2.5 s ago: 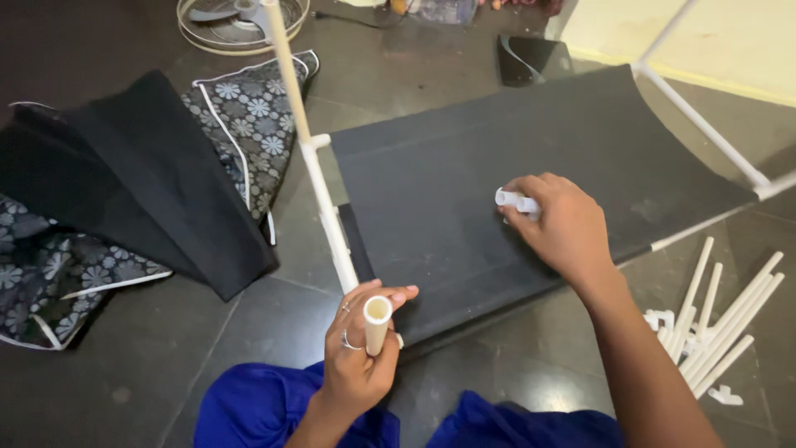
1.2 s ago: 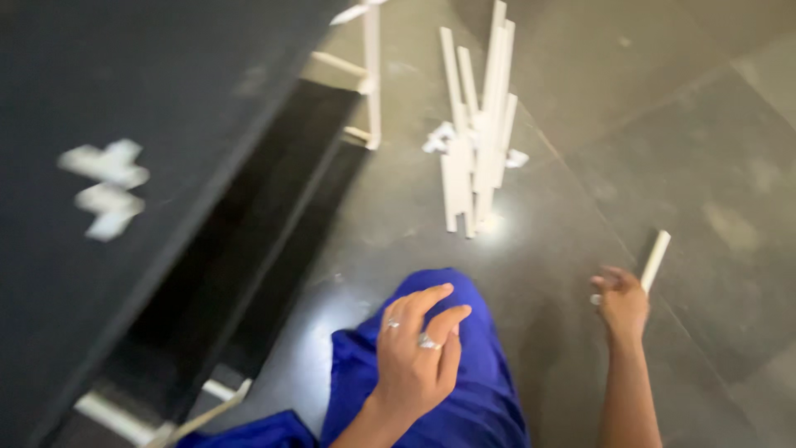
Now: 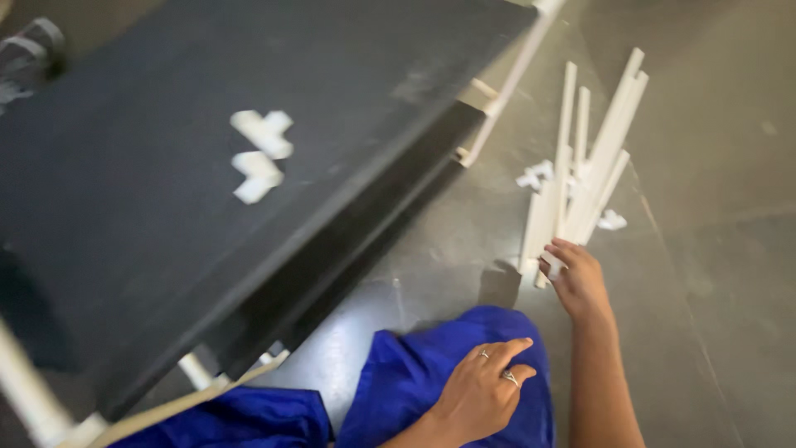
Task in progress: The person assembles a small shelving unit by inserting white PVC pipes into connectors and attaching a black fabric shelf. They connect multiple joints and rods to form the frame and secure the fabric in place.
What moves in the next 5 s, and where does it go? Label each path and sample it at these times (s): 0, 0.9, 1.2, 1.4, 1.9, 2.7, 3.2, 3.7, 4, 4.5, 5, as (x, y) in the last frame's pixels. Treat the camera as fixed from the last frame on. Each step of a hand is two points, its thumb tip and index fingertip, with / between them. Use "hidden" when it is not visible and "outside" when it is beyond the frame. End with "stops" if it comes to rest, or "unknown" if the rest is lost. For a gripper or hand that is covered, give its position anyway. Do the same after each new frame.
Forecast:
white three-way connector: (550, 261) (289, 398) (169, 381) outside outside outside outside outside outside (51, 340) (51, 340)
left hand: (519, 382)/(527, 367) outside outside outside outside unknown
right hand: (554, 246)/(550, 240) (249, 432)/(236, 430) outside/(57, 409) outside unknown

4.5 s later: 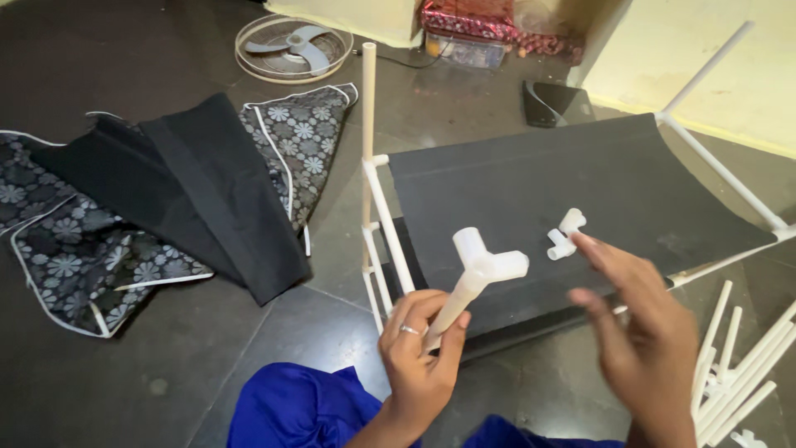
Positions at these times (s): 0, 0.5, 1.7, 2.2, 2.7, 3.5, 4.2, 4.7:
white pipe rack with black fabric shelves: (553, 227) (553, 227) (553, 227) (553, 227) (553, 227) (553, 227) (553, 227) (547, 242)
white three-way connector: (572, 221) (572, 221) outside outside outside outside outside (491, 184)
left hand: (462, 313)/(453, 299) (421, 322)/(411, 286) outside outside outside outside outside (721, 379)/(738, 358)
right hand: (573, 296)/(583, 245) (622, 283)/(599, 242) outside outside outside outside outside outside

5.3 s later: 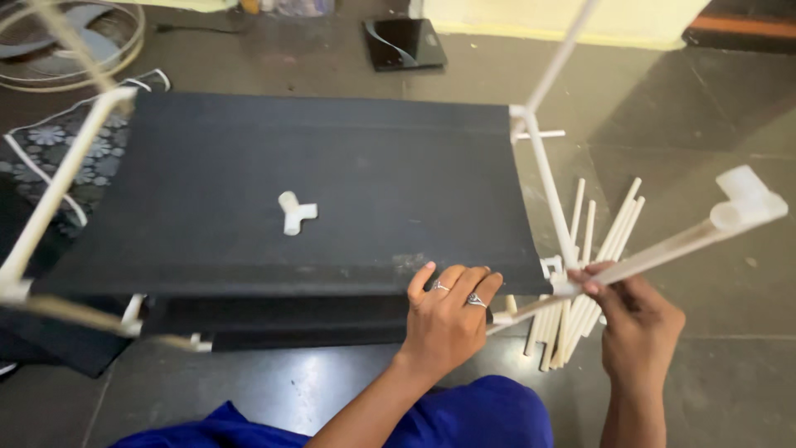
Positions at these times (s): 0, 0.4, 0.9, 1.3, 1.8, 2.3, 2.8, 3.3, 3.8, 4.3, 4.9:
white pipe rack with black fabric shelves: (305, 218) (376, 192) (386, 194) (370, 188) (353, 190) (310, 187) stops
white three-way connector: (295, 213) (295, 213) (295, 213) (295, 213) (313, 147) (314, 303) (491, 284) (571, 231) (554, 239) (533, 251) (540, 259)
left hand: (480, 295)/(498, 276) (318, 274)/(338, 261) (422, 380)/(415, 362) (329, 361)/(315, 355) (259, 328)/(256, 320) (276, 331)/(249, 297) (485, 314)/(460, 287) (496, 292)/(496, 245) (514, 293)/(520, 258) (516, 296)/(514, 269) (521, 298)/(523, 274)
right hand: (587, 281)/(589, 267) (442, 371)/(431, 341) (364, 148)/(350, 96) (373, 136)/(369, 122) (337, 152)/(329, 139) (365, 288)/(358, 287) (542, 321)/(540, 295) (624, 250)/(610, 237) (601, 249)/(583, 238) (568, 267)/(555, 254) (568, 270)/(561, 264)

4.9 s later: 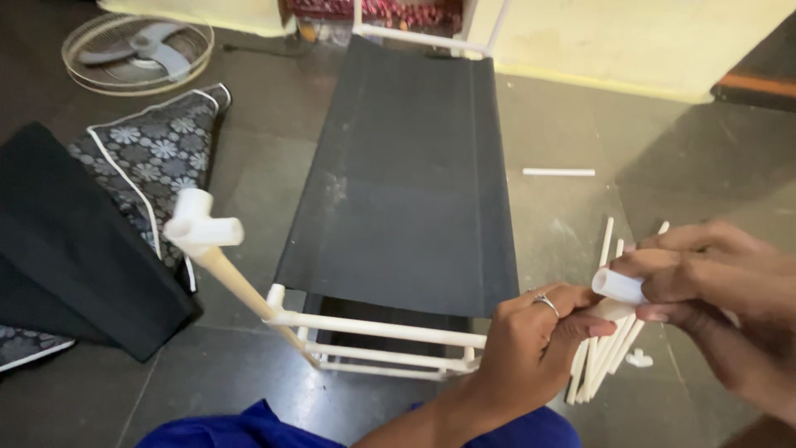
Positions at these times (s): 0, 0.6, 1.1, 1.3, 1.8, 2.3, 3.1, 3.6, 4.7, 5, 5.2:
white pipe rack with black fabric shelves: (408, 202) (408, 202) (408, 202) (408, 202) (408, 202) (425, 197) (395, 186) (385, 188) (404, 184) (447, 187) (411, 198)
white three-way connector: (199, 225) (199, 225) (234, 212) (250, 209) (252, 210) (277, 196) (277, 196) hidden hidden hidden hidden
white three-way connector: (621, 287) (646, 271) (652, 259) (645, 270) (644, 270) (666, 267) (666, 267) (666, 267) hidden hidden hidden
left hand: (604, 320)/(604, 299) (406, 311)/(403, 293) (243, 215)/(254, 178) (246, 212)/(264, 192) (252, 215)/(261, 202) (339, 272)/(261, 244) (502, 361)/(495, 335) (410, 247)/(410, 232) (468, 246)/(427, 237) (420, 241)/(391, 217) (393, 219)/(364, 197)
right hand: (645, 301)/(641, 294) (622, 285)/(660, 242) (676, 280)/(642, 264) (679, 284)/(637, 261) (669, 277)/(642, 261) (540, 300)/(557, 275) (486, 347)/(482, 321) (544, 355)/(541, 341) (535, 323)/(553, 296) (507, 364)/(518, 325) (553, 367)/(548, 346)

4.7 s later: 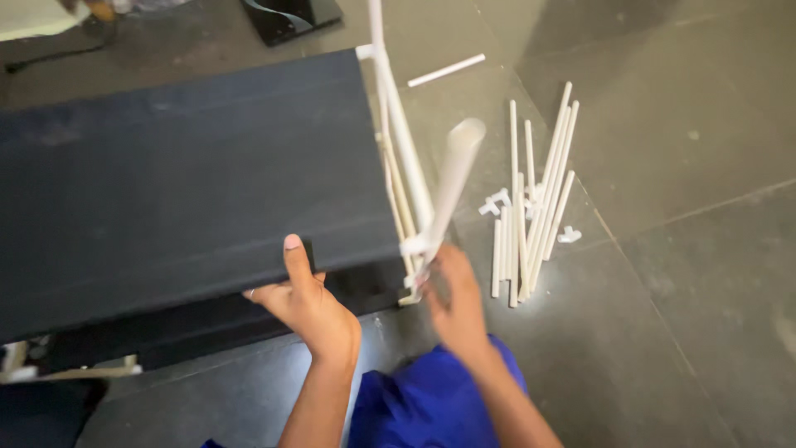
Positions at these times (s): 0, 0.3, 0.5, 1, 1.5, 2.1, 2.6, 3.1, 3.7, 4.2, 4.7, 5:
white pipe rack with black fabric shelves: (187, 199) (260, 174) (250, 194) (259, 199) (226, 179) (168, 205) stops
white three-way connector: (568, 235) (568, 235) (568, 235) (568, 235) (541, 256) (357, 388) outside (71, 365) (111, 350) (161, 323) (172, 354) (170, 345)
left hand: (292, 244)/(252, 247) (252, 252)/(215, 234) (207, 240)/(159, 228) (224, 278)/(191, 273) (247, 315)/(231, 312) outside outside outside/(35, 422) outside/(65, 413) (79, 445)/(106, 401) (96, 447)/(101, 417) (123, 427)/(122, 408)
right hand: (423, 283)/(428, 248) (393, 348)/(389, 303) (468, 310)/(456, 292) (581, 261)/(589, 242) (550, 262)/(548, 254) (354, 381)/(340, 367) outside outside outside (48, 436)/outside (101, 419)/outside (64, 442)/outside

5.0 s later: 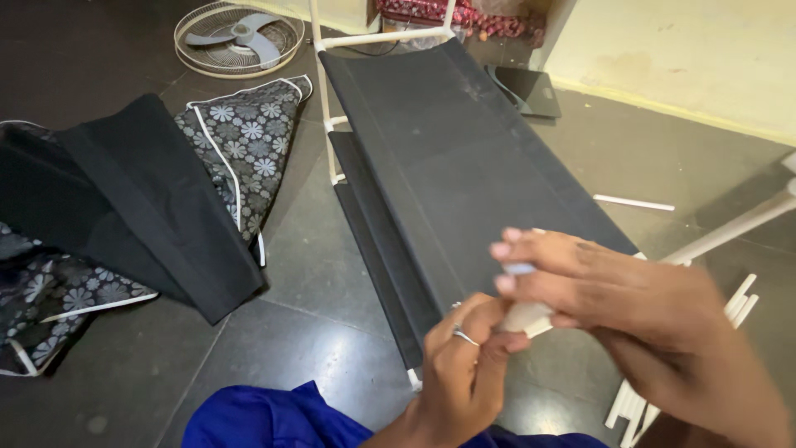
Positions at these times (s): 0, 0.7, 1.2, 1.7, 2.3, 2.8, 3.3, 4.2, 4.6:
white pipe rack with black fabric shelves: (458, 189) (451, 183) (468, 209) (468, 209) (468, 209) (468, 209) (477, 207) (453, 215) (453, 215)
white three-way connector: outside outside outside (735, 275) (747, 268) (748, 271) (753, 254) stops
white three-way connector: (525, 294) (416, 243) (416, 243) (332, 229) (332, 224) (343, 225) (356, 211) hidden hidden
left hand: (518, 328)/(514, 316) (434, 299)/(422, 278) (318, 298)/(265, 233) (341, 243)/(345, 222) (354, 235)/(345, 217) (361, 237)/(357, 218) (353, 250)/(368, 223) (547, 326)/(540, 291) (544, 325)/(544, 292)
right hand: (570, 319)/(526, 287) (678, 264)/(683, 236) (744, 341)/(706, 286) (754, 291)/(725, 269) (748, 275)/(739, 268) (759, 297)/(746, 288) (689, 301)/(666, 276) (612, 433)/(617, 432) (629, 442)/outside

